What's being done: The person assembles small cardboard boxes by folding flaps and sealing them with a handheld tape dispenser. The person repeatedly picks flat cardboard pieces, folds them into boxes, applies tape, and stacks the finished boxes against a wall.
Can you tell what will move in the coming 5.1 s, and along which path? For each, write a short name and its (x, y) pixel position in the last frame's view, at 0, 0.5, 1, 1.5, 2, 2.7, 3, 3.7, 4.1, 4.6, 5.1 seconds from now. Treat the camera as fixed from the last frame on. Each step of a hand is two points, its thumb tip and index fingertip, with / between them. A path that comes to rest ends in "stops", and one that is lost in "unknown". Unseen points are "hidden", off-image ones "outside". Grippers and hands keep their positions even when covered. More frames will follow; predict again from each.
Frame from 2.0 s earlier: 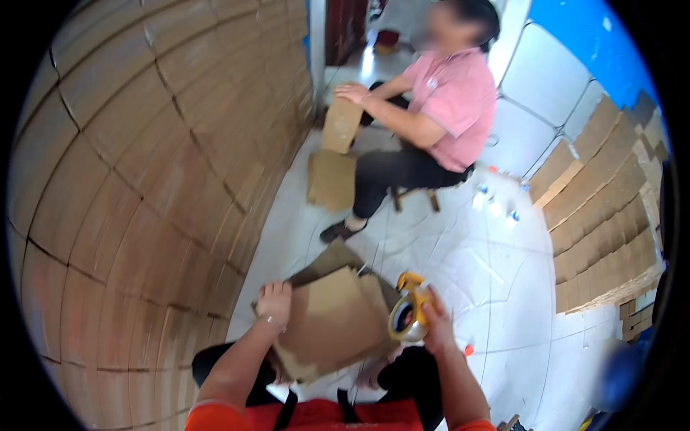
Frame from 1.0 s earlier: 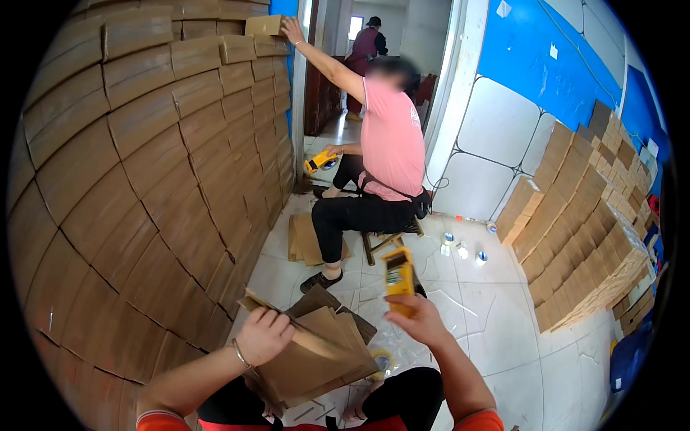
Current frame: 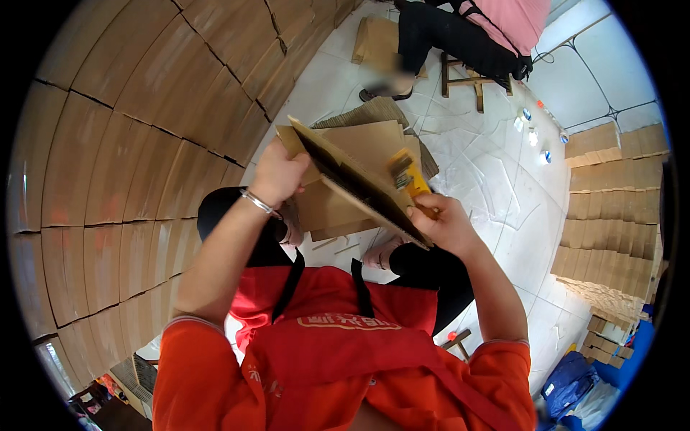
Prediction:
yellow tape dispenser: (413, 181) (422, 167) (414, 191) (425, 162) (422, 159) (408, 171) (407, 171) (329, 148) (332, 147) (384, 157) (444, 181)
small brown cardboard box: (356, 181) (359, 157) (357, 162) (359, 169) (359, 170) (344, 169) (344, 169) (365, 185) (357, 180) (345, 165) (362, 166)
left hand: (305, 155)/(301, 152) (344, 169)/(319, 137) (323, 124)/(307, 116) (324, 133)/(322, 131) (360, 168)/(364, 135) (340, 141)/(341, 133) (350, 153)/(357, 154) (319, 155)/(320, 158) (309, 188)/(312, 146) (308, 195)/(312, 126) (377, 208)/(411, 134)
right hand: (411, 213)/(414, 206) (396, 163)/(409, 159) (419, 162)/(409, 176) (396, 168)/(409, 168) (395, 170)/(415, 167) (436, 182)/(426, 157) (436, 185)/(426, 156) (330, 145)/(345, 134) (331, 145)/(347, 131) (399, 168)/(392, 143) (460, 192)/(447, 167)

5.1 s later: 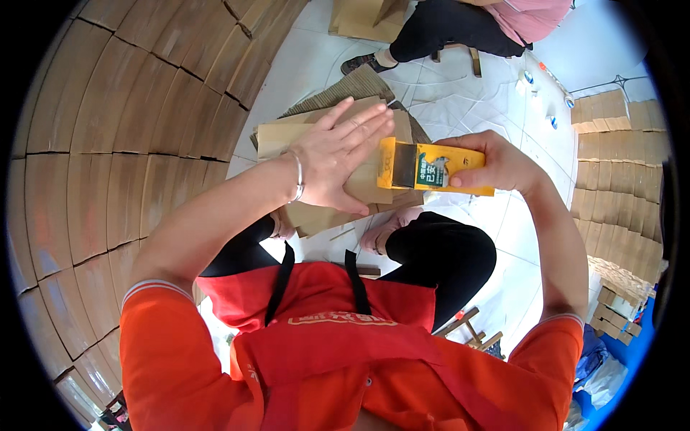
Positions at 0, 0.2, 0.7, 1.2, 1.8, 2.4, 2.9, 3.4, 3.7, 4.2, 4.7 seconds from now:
yellow tape dispenser: (434, 169) (473, 176) (417, 171) (435, 175) (443, 155) (442, 165) (461, 171) (490, 162) (419, 147) (421, 151) (413, 143)
small brown cardboard box: (329, 164) (335, 163) (325, 149) (285, 152) hidden hidden hidden hidden hidden hidden hidden
small brown cardboard box: (301, 216) (301, 216) (301, 216) (301, 216) (301, 216) (301, 216) (342, 157) (348, 146) (351, 179) (350, 180) (332, 145)
left hand: (357, 205)/(388, 116) (350, 200)/(395, 144) (358, 198)/(366, 180) (255, 186)/(255, 87) unknown
right hand: (453, 184)/(438, 150) (482, 190)/(471, 161) (423, 186)/(436, 174) (455, 174)/(447, 169) (450, 158)/(444, 156) (457, 163)/(446, 165) (493, 174)/(476, 166) (497, 168)/(486, 155) (418, 205)/(428, 178) (423, 186)/(424, 179) (383, 147)/(400, 139)

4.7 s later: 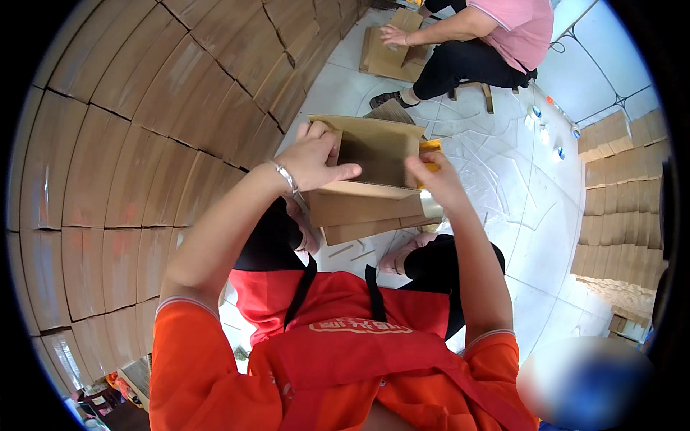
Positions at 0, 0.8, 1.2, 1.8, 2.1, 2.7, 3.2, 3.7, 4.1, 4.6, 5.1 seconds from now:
yellow tape dispenser: (431, 162) (431, 157) (431, 148) (397, 159) (409, 158) (460, 136) (435, 176) (431, 171) (436, 170) (395, 148) (393, 151)
small brown cardboard box: (367, 157) (369, 163) (372, 165) (354, 167) (354, 165) (367, 162) (374, 163) (370, 162) (369, 159) (356, 163) (351, 171)
left hand: (346, 178)/(330, 155) (342, 141)/(322, 127) (351, 150)/(334, 122) (336, 149)/(322, 113) (345, 139)/(352, 140) (360, 164)/(344, 119) (355, 172)/(346, 125) (350, 175)/(347, 130) (349, 176)/(349, 132) (343, 170)/(342, 136) (339, 140)/(346, 142)
right hand: (407, 162)/(421, 160) (412, 154)/(420, 161) (417, 156)/(433, 146) (420, 174)/(408, 143) (436, 179)/(424, 146) (483, 136)/(481, 114) (421, 189)/(421, 186) (419, 184)/(423, 180) (432, 171)/(442, 157) (421, 163)/(409, 137) (417, 166)/(406, 133)

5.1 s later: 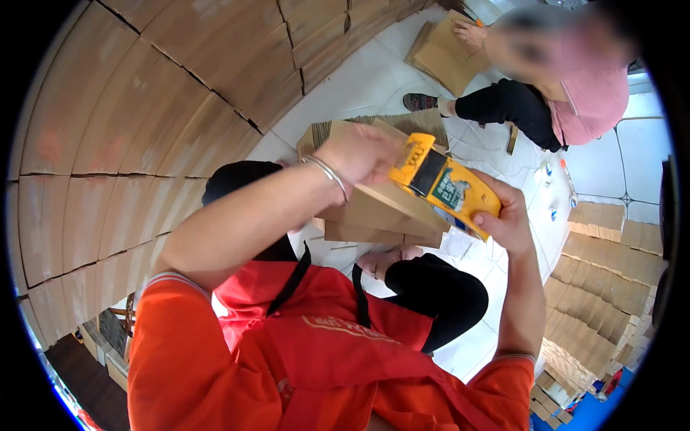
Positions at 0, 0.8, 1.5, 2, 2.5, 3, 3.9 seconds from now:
yellow tape dispenser: (446, 186) (395, 149) (466, 193) (479, 224) (469, 222) (490, 229) (483, 214)
small brown cardboard box: (390, 183) (398, 188) (400, 178) (409, 179) (407, 180) (410, 169) hidden
left hand: (392, 146)/(396, 149) (335, 183)/(341, 164) (347, 186)/(368, 121) (404, 219)/(465, 187) (409, 218)/(445, 207) (423, 230)/(473, 193) unknown
right hand: (468, 216)/(464, 172) (397, 155)/(411, 140) (478, 207)/(467, 204) (485, 231)/(482, 228) (467, 227)/(482, 229) (493, 228)/(490, 234) (488, 208)/(476, 208)

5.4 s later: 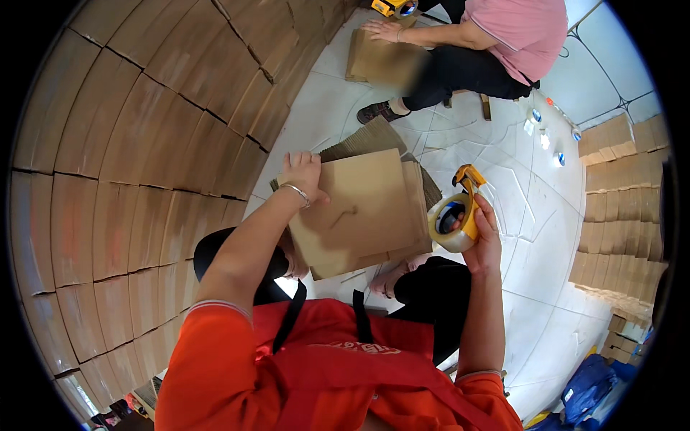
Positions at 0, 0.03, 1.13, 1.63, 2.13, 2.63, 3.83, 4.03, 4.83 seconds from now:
yellow tape dispenser: (458, 211) (458, 212) (465, 222) (410, 214) (459, 184) (433, 204) (434, 210) (431, 210) (458, 198)
small brown cardboard box: (350, 210) (351, 210) (357, 219) (365, 221) (373, 210) (365, 205) stops
left hand: (324, 200)/(314, 160) (324, 198)/(314, 159) (321, 198)/(316, 188) (339, 214)/(327, 208) (308, 210)/(296, 181) (335, 230)/(330, 184) (341, 199)/(327, 160) (342, 203)/(329, 169) (344, 199)/(330, 168)
right hand: (480, 209)/(475, 194) (480, 210)/(475, 195) (454, 227)/(451, 217) (410, 259)/(413, 234) (444, 217)/(449, 218) (403, 214)/(420, 200) (412, 211)/(423, 203) (408, 210)/(420, 203) (462, 211)/(474, 183)

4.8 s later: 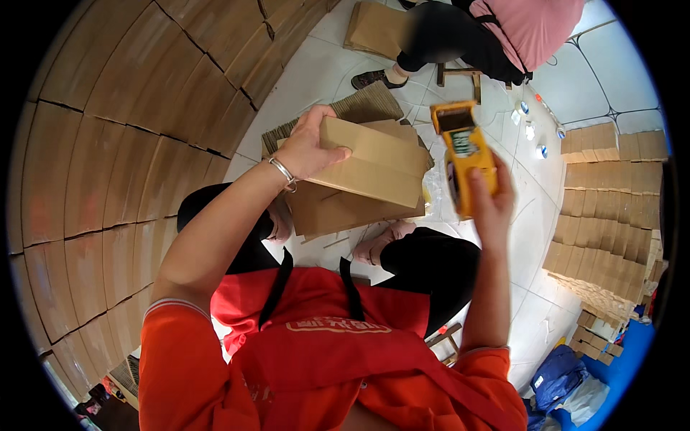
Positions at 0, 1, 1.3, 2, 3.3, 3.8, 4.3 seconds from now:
yellow tape dispenser: (466, 157) (395, 162) (334, 142) (329, 146) (335, 157) (333, 154) (330, 138)
small brown cardboard box: (371, 163) (349, 176) (349, 176) (356, 164) (350, 163) (368, 170) (348, 167)
left hand: (344, 152)/(333, 120) (323, 130)/(331, 131) (283, 134)/(284, 136) (312, 197)/(324, 127) (318, 191)/(328, 125) (315, 189)/(326, 123) (319, 192)/(331, 147)
right hand: (472, 168)/(481, 146) (419, 179)/(404, 142) (333, 148)/(336, 130) (335, 153)/(332, 136) unknown

